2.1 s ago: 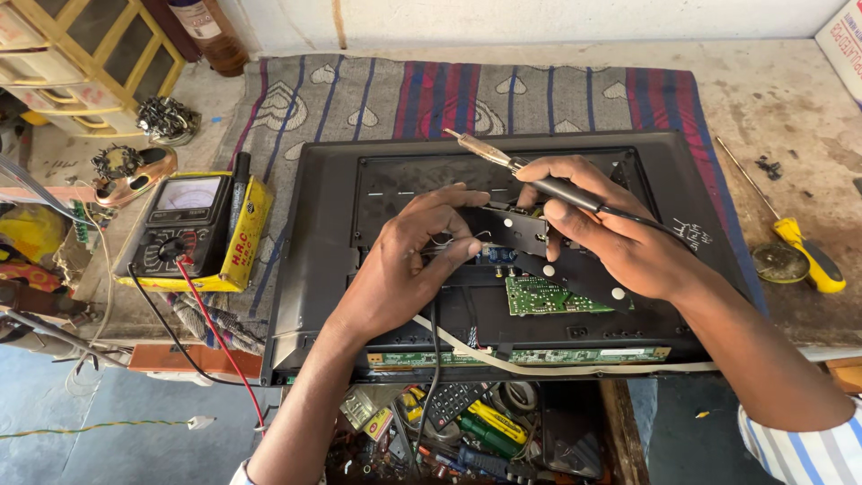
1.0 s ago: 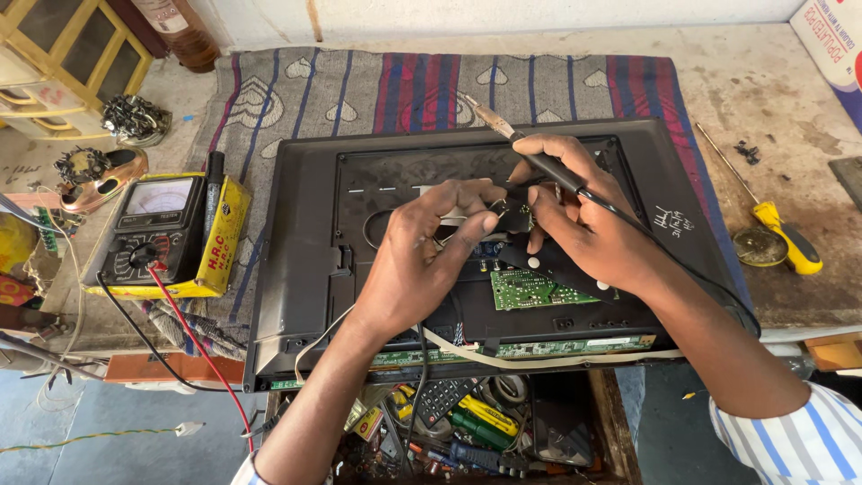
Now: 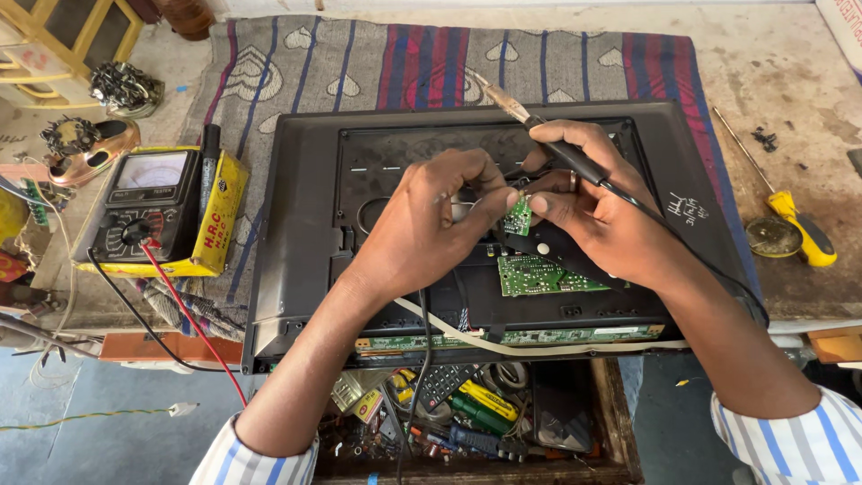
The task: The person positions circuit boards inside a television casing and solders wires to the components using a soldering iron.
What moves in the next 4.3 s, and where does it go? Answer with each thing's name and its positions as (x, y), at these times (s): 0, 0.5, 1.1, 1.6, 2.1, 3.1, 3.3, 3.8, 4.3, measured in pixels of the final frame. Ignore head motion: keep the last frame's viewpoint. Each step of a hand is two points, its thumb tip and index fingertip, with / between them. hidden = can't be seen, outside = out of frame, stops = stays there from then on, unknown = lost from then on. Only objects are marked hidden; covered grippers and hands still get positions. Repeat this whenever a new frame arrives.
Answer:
soldering iron with black handle: (550, 137) (548, 143) (549, 136) (576, 127) (558, 129) (565, 132) (585, 132) (705, 181) (804, 288)
small green circuit board: (517, 217) (508, 222) (504, 226) (507, 224) (495, 231) (501, 224) (498, 220) (490, 220) (486, 219)
left hand: (510, 199)/(492, 199) (506, 187)/(489, 193) (505, 214)/(485, 209) (502, 213)/(484, 204) (496, 214)/(478, 203) (486, 219)/(478, 206) (484, 219)/(476, 204) (479, 212)/(468, 206) (476, 210)/(467, 204)
right hand: (535, 202)/(534, 140) (523, 228)/(537, 147) (506, 238)/(539, 140) (529, 226)/(570, 138) (518, 218)/(551, 148) (528, 216)/(566, 146) (546, 209)/(589, 149) (731, 237)/(745, 188) outside/(841, 307)

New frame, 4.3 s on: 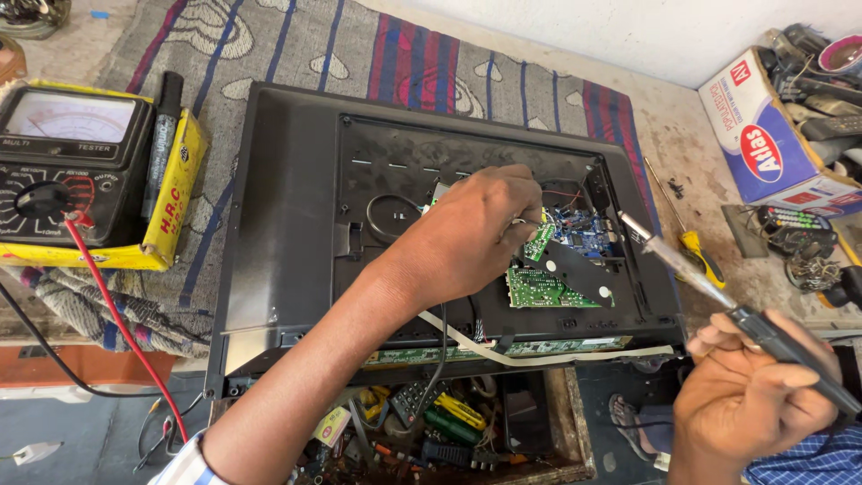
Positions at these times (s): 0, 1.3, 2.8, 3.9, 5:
soldering iron with black handle: (748, 321) (704, 329) (673, 327) (667, 326) (681, 309)
right hand: (803, 381)/(768, 337) (744, 364)/(728, 334) (699, 362)/(703, 328) (686, 357)/(701, 329) (705, 336)/(716, 309)

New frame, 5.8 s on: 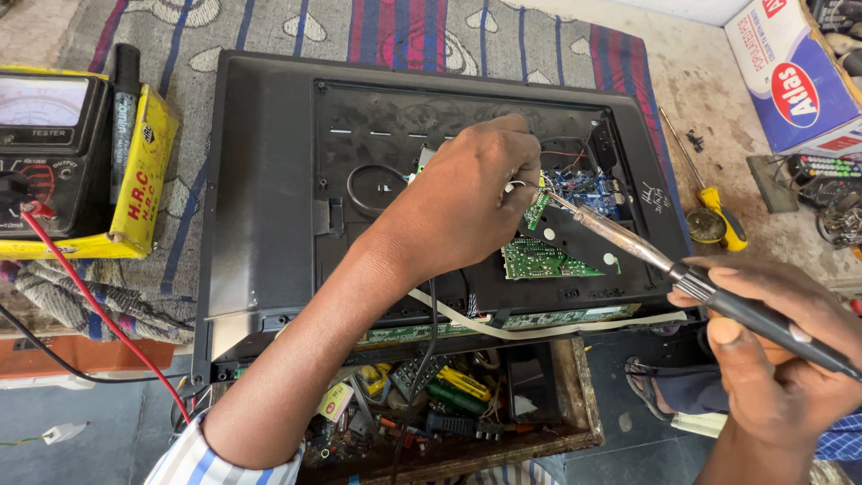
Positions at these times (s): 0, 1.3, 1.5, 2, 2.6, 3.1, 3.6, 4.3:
soldering iron with black handle: (691, 282) (692, 264) (689, 268) (697, 273) (689, 270) (711, 270) (743, 277) (750, 271)
right hand: (713, 308)/(725, 282) (725, 301)/(730, 265) (718, 300)/(725, 265) (717, 305)/(733, 279) (717, 297)/(725, 269) (743, 308)/(749, 278) (777, 325)/(784, 295) (786, 316)/(788, 287)

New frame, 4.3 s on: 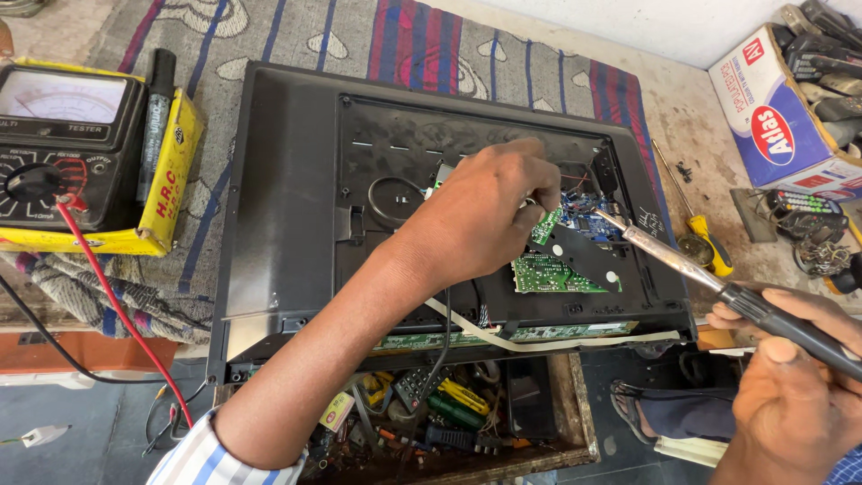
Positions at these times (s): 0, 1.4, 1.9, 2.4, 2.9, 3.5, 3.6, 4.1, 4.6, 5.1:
soldering iron with black handle: (741, 300) (743, 317) (741, 317) (708, 322) (690, 315) (692, 313) (691, 312) (682, 326) (670, 335) (656, 347)
small green circuit board: (545, 225) (568, 233) (560, 237) (562, 234) (559, 237) stops
left hand: (530, 213)/(539, 209) (550, 234)/(548, 230) (543, 247)/(547, 232) (541, 241)/(543, 232) (541, 240)/(541, 234) (542, 243)/(542, 232) (543, 240)/(542, 233) stops
right hand: (775, 344)/(776, 317) (773, 354)/(773, 324) (770, 357)/(772, 330) (737, 351)/(740, 318) (717, 344)/(717, 309) (721, 343)/(719, 310) (720, 343)/(719, 311) (705, 353)/(716, 315) (690, 361)/(708, 328) (659, 377)/(675, 323)

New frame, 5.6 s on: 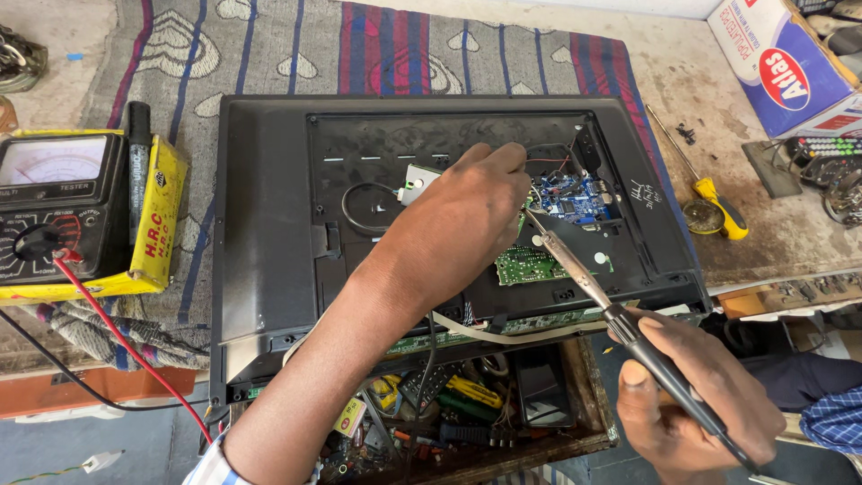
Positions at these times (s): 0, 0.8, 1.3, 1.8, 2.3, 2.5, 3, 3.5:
soldering iron with black handle: (621, 323) (630, 319) (625, 318) (624, 318) (727, 310) (853, 296) outside outside
small green circuit board: (521, 222) (521, 221) (520, 220) (520, 220) (523, 214) (529, 217) (560, 213) (570, 220)
left hand: (505, 217)/(506, 210) (505, 214)/(506, 208) (505, 217)/(505, 211) (505, 217)/(506, 211) (510, 217)/(507, 212) (515, 221)/(509, 213) (548, 219)/(547, 196) (560, 218)/(563, 191)
right hand: (636, 352)/(658, 317) (640, 341)/(664, 307) (637, 342)/(663, 308) (636, 339)/(658, 314) (759, 359)/(761, 335) outside/(855, 339) outside outside

